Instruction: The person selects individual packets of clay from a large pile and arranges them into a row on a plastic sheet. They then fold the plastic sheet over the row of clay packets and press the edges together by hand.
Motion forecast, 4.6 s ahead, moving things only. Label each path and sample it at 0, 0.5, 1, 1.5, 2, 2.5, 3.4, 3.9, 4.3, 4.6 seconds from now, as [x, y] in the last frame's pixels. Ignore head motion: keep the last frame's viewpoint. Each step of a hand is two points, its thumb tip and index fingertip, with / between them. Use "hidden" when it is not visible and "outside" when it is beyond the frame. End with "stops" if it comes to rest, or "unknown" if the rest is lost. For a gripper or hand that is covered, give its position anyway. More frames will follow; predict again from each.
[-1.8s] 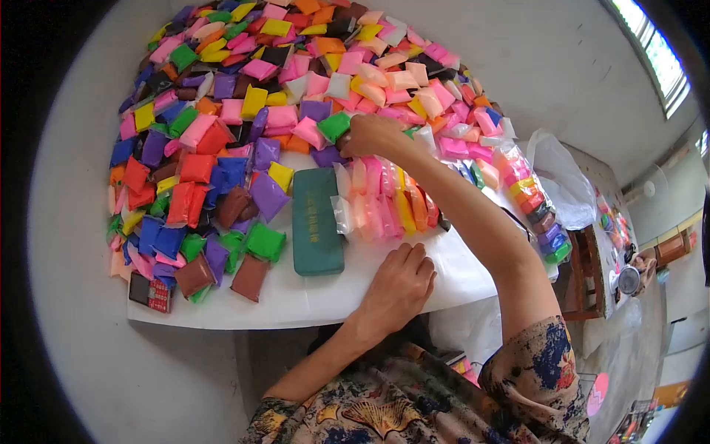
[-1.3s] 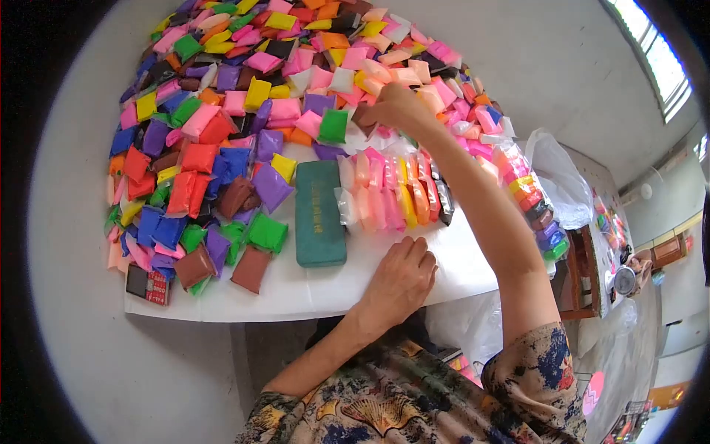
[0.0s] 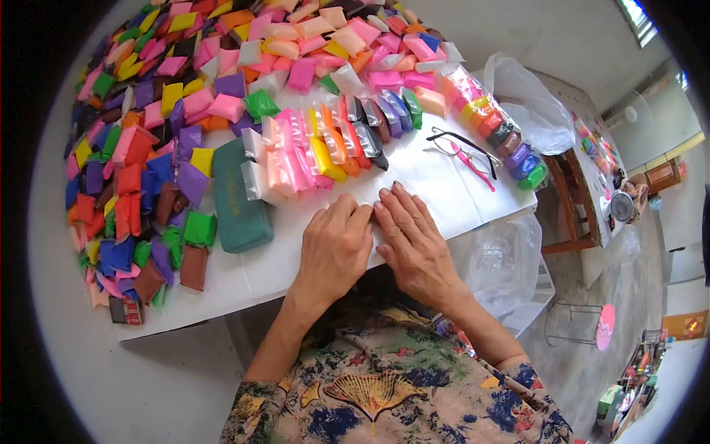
brown clay packet: [386, 210] [399, 206] [396, 206] [428, 185] [391, 148] [386, 140] hidden hidden [392, 146] [392, 146]
purple clay packet: [231, 85] [231, 85] [231, 85] [231, 85] [231, 85] [231, 85] [229, 87] [227, 70] [370, 215] [374, 223]
left hand: [368, 227]/[367, 217] [375, 227]/[372, 222] [375, 230]/[372, 228] [376, 227]/[378, 205] [377, 229]/[375, 221] [377, 232]/[376, 220] [380, 229]/[375, 212] [379, 228]/[374, 214] [340, 250]/[335, 240] [352, 250]/[350, 237]
right hand: [381, 248]/[379, 203] [406, 236]/[417, 229] [415, 238]/[419, 230] [428, 202]/[436, 192] [399, 170]/[408, 161] [394, 166]/[401, 155] [237, 79]/[254, 66] [236, 56]/[246, 54] [389, 192]/[390, 194] [389, 203]/[390, 189]

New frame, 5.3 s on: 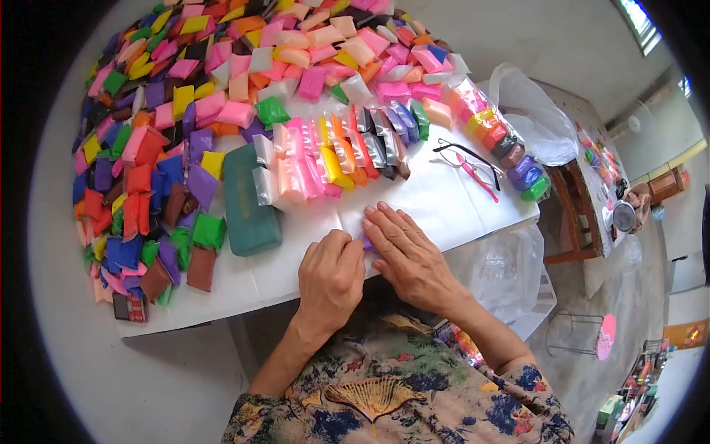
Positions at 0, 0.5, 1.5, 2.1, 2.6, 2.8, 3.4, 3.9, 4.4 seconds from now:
purple clay packet: [368, 241] [378, 230] [428, 207] [413, 159] stops
purple clay packet: [189, 120] [189, 120] [189, 120] [189, 120] [189, 120] [189, 120] [187, 124] [365, 206] [362, 240]
left hand: [361, 257]/[360, 248] [363, 257]/[364, 250] [385, 234]/[390, 221] [381, 233]/[378, 225] [383, 238]/[378, 235] [386, 239]/[381, 231] [382, 242]/[378, 229] [346, 264]/[340, 258] [331, 247]/[332, 239]
right hand: [376, 265]/[369, 222] [396, 253]/[401, 252] [430, 222]/[436, 202] [418, 183]/[427, 166] [422, 165]/[431, 151] [357, 122]/[359, 108] [193, 124]/[183, 122] [357, 222]/[345, 187] [355, 276]/[362, 224]

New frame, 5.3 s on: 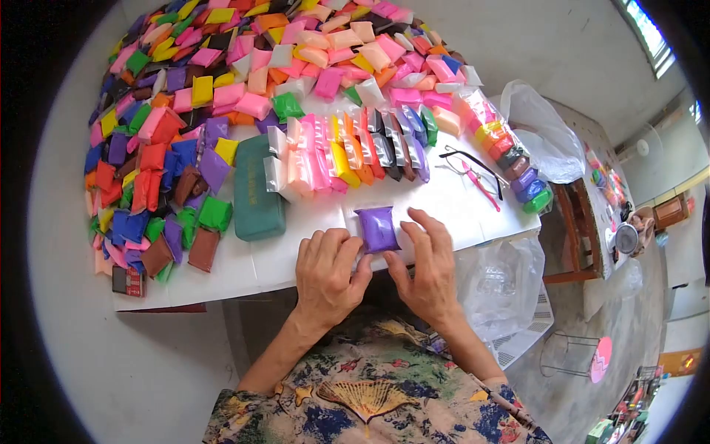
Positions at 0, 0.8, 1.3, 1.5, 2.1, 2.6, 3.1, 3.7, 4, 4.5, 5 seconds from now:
purple clay packet: [377, 229] [376, 218] [315, 128] [297, 103] stops
blue clay packet: [184, 153] [184, 153] [184, 153] [185, 153] [206, 109] [388, 213] [372, 223] [389, 215] [388, 213] [422, 222] [437, 161]
left hand: [362, 257]/[358, 243] [357, 254]/[356, 245] [343, 235]/[339, 229] [340, 235]/[338, 229] [338, 235]/[336, 232] [342, 237]/[343, 235] [352, 233]/[352, 221] [367, 231]/[365, 224] [365, 239]/[367, 231] [395, 248]/[401, 236] [395, 236]/[397, 226]
right hand: [387, 256]/[403, 223] [395, 237]/[402, 230] [238, 112]/[236, 97] [194, 151]/[195, 136] [208, 113]/[229, 94] [397, 220]/[418, 183] [366, 250]/[378, 202] [394, 245]/[406, 235] [399, 241]/[404, 236] [431, 242]/[430, 237] [440, 181]/[453, 178]

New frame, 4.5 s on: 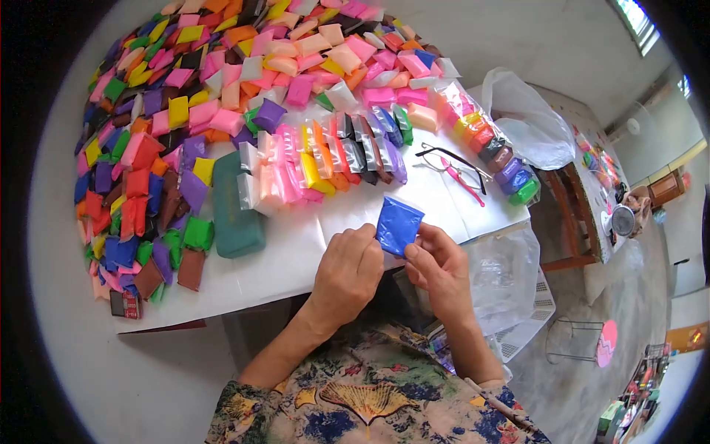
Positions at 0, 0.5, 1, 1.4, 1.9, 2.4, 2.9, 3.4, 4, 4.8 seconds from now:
blue clay packet: [398, 226] [412, 160] [404, 154] [403, 153] [422, 201] [406, 213] [439, 228] [414, 161] [406, 155] [404, 152]
left hand: [372, 256]/[376, 243] [372, 242]/[373, 233] [373, 245]/[373, 234] [374, 246]/[374, 235] [376, 246]/[377, 228] stops
right hand: [407, 246]/[408, 241] [417, 181]/[430, 177] [414, 178]/[421, 180] [414, 175]/[420, 172] [459, 197]/[462, 193] [414, 225]/[407, 188] [442, 227]/[448, 207] [416, 169]/[428, 168] [410, 170]/[419, 170] [433, 183]/[443, 164]

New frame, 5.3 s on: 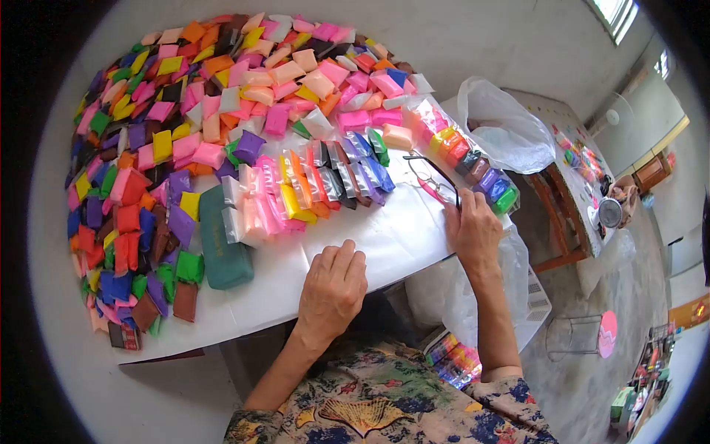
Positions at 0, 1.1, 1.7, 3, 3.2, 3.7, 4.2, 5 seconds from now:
green clay packet: [99, 123] [99, 123] [99, 123] [99, 123] [99, 123] [96, 126] [113, 120] [354, 248]
green clay packet: hidden [131, 84] [131, 84] [152, 80] [162, 84] [176, 102] [193, 122] [193, 122]
left hand: [358, 273]/[359, 253] [341, 272]/[340, 261] [345, 274]/[345, 262] [339, 280]/[335, 264] [347, 281]/[343, 267] [343, 293]/[348, 276] [360, 279]/[356, 270] [329, 261]/[324, 247]
right hand: [449, 206]/[461, 194] [398, 149]/[410, 142] [269, 84]/[276, 75] [158, 83]/[153, 74] [168, 86]/[160, 80] [96, 126]/[90, 119] [101, 131]/[99, 110] [355, 256]/[357, 231]

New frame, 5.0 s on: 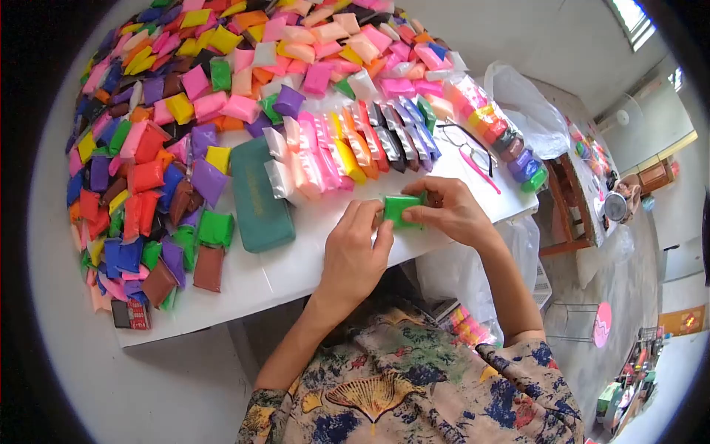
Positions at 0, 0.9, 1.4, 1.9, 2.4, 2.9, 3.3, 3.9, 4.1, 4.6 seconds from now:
green clay packet: [403, 211] [399, 213] [398, 214] [398, 212] [406, 214] [419, 218] [464, 172] [433, 140] stops
left hand: [384, 222]/[379, 208] [379, 226]/[387, 214] [390, 233]/[391, 215] [390, 235]/[393, 222] [392, 244]/[397, 230] [402, 254]/[405, 237] [423, 222]/[429, 199] [420, 228]/[420, 214] stops
right hand: [406, 220]/[405, 194] [402, 240]/[405, 199] [400, 242]/[404, 202] [400, 243]/[401, 205] [424, 240]/[435, 233] [440, 242]/[445, 232] [465, 187]/[471, 180] [442, 162]/[451, 149] [441, 161]/[448, 145] [430, 170]/[449, 144]

